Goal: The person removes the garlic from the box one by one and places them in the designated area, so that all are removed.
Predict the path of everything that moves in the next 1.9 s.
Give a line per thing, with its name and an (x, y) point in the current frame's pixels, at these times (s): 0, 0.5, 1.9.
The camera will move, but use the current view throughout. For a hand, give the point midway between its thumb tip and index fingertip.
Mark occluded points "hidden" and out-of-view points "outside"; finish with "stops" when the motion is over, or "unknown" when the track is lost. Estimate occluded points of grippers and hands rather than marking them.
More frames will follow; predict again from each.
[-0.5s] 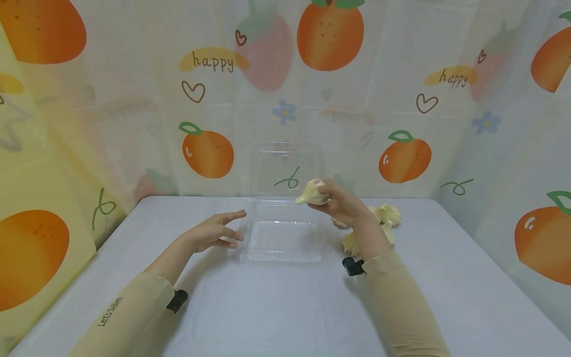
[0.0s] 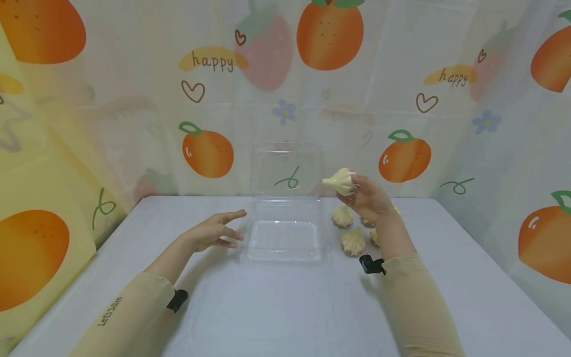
white garlic bulb: (342, 181) (379, 179) (409, 225)
right hand: (341, 174) (376, 174) (402, 226)

